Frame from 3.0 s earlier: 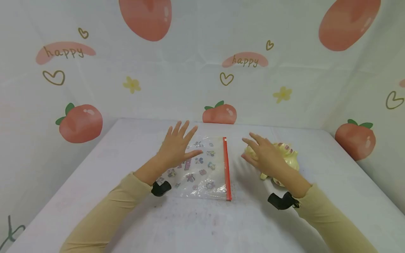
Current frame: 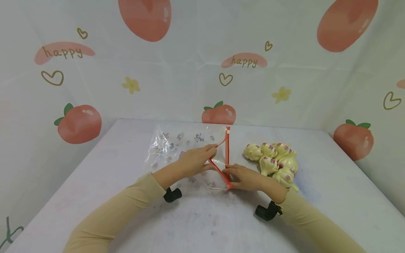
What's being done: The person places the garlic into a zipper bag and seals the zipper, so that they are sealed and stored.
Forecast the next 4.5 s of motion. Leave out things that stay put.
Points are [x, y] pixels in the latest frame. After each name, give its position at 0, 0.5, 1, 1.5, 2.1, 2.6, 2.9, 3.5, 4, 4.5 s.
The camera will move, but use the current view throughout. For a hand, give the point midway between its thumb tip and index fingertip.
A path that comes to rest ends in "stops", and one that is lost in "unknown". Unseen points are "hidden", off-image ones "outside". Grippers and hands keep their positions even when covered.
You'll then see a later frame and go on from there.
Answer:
clear zipper bag with red zip: [189, 159] [189, 158] [189, 164] [189, 165] stops
garlic bulb: [253, 152] [253, 152] [253, 152] [253, 152] [253, 152] [253, 151] [253, 151] [252, 146] stops
left hand: [212, 166] [212, 164] [209, 161] [209, 161] [209, 161] [209, 161] [209, 161] [209, 161] [211, 159] [212, 158]
right hand: [224, 180] [225, 180] [229, 172] [241, 156] [251, 147] [250, 149] [251, 151] [252, 146] stops

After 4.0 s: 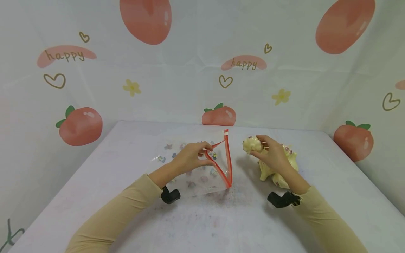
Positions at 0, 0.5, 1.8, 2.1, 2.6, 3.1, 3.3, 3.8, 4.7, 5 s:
garlic bulb: [252, 145] [253, 145] [249, 148] [245, 150] [241, 151] [236, 152] [236, 152] [235, 151] [225, 159] [222, 161]
right hand: [254, 145] [254, 145] [250, 149] [247, 150] [241, 151] [236, 152] [236, 152] [235, 151] [224, 159] [221, 160]

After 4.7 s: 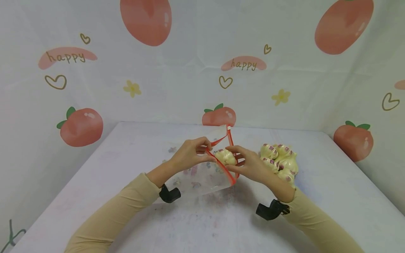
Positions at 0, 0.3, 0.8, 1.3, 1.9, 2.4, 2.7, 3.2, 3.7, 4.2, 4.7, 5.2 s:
garlic bulb: [225, 159] [222, 161] [221, 162] [222, 163] [215, 161] stops
garlic bulb: [270, 165] [270, 165] [270, 165] [270, 165] [270, 165] [270, 165] [270, 165] [270, 165] [267, 166] [267, 166] [265, 158] [259, 152]
right hand: [224, 159] [221, 161] [222, 161] [224, 162] [232, 154] [249, 150] [257, 150] [264, 156] [263, 163] [264, 163] [262, 155] [258, 149]

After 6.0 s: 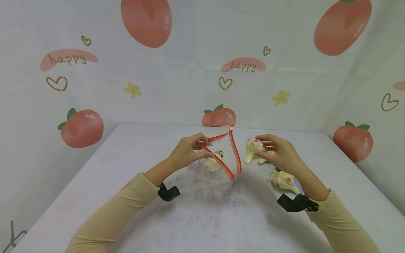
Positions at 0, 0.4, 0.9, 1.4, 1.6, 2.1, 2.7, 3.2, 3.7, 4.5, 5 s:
garlic bulb: [214, 162] [214, 162] [213, 163] [213, 163] [213, 163] [213, 163] [212, 164] [210, 164] [207, 163] stops
garlic bulb: [254, 149] [248, 150] [242, 152] [236, 155] [234, 156] [229, 159] [225, 161] [223, 164] [222, 164] stops
right hand: [254, 147] [249, 148] [242, 150] [235, 153] [233, 155] [228, 158] [226, 158] [224, 159] [223, 159] [238, 153] [258, 156]

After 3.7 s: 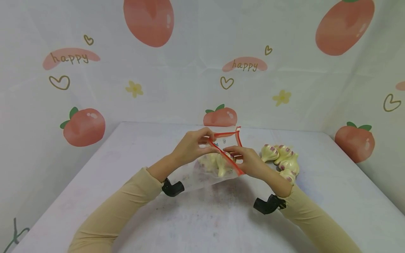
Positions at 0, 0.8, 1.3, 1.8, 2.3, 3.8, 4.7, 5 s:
garlic bulb: [287, 176] [287, 176] [287, 176] [287, 176] [285, 180] [272, 161] [261, 153] [258, 152]
right hand: [224, 158] [239, 153] [259, 156] [276, 165] [281, 173] [270, 163] [260, 154] [257, 153]

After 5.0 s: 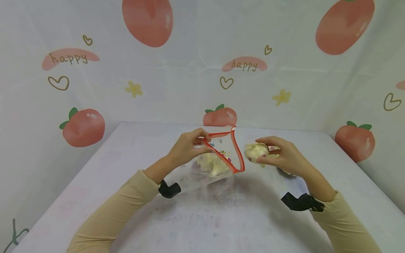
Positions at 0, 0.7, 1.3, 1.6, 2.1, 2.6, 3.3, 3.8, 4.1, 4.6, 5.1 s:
garlic bulb: [205, 162] [205, 163] [204, 163] [204, 163] [203, 163] [202, 163] [201, 164] [201, 163] [200, 163] [198, 160] [197, 155]
garlic bulb: [219, 164] [219, 164] [219, 164] [219, 164] [218, 164] [216, 165] [213, 166] [211, 165] [210, 165] [209, 163] [207, 159]
garlic bulb: [257, 153] [250, 152] [243, 153] [240, 154] [236, 156] [233, 158] [228, 160] [224, 161] [223, 164] [222, 162] [220, 156]
left hand: [209, 148] [209, 148] [209, 148] [210, 148] [210, 148] [210, 148] [213, 148] [213, 146] [210, 145] [208, 142] [203, 136]
right hand: [257, 153] [250, 153] [243, 153] [239, 155] [234, 157] [232, 158] [227, 158] [221, 160] [225, 157] [237, 151] [246, 148]

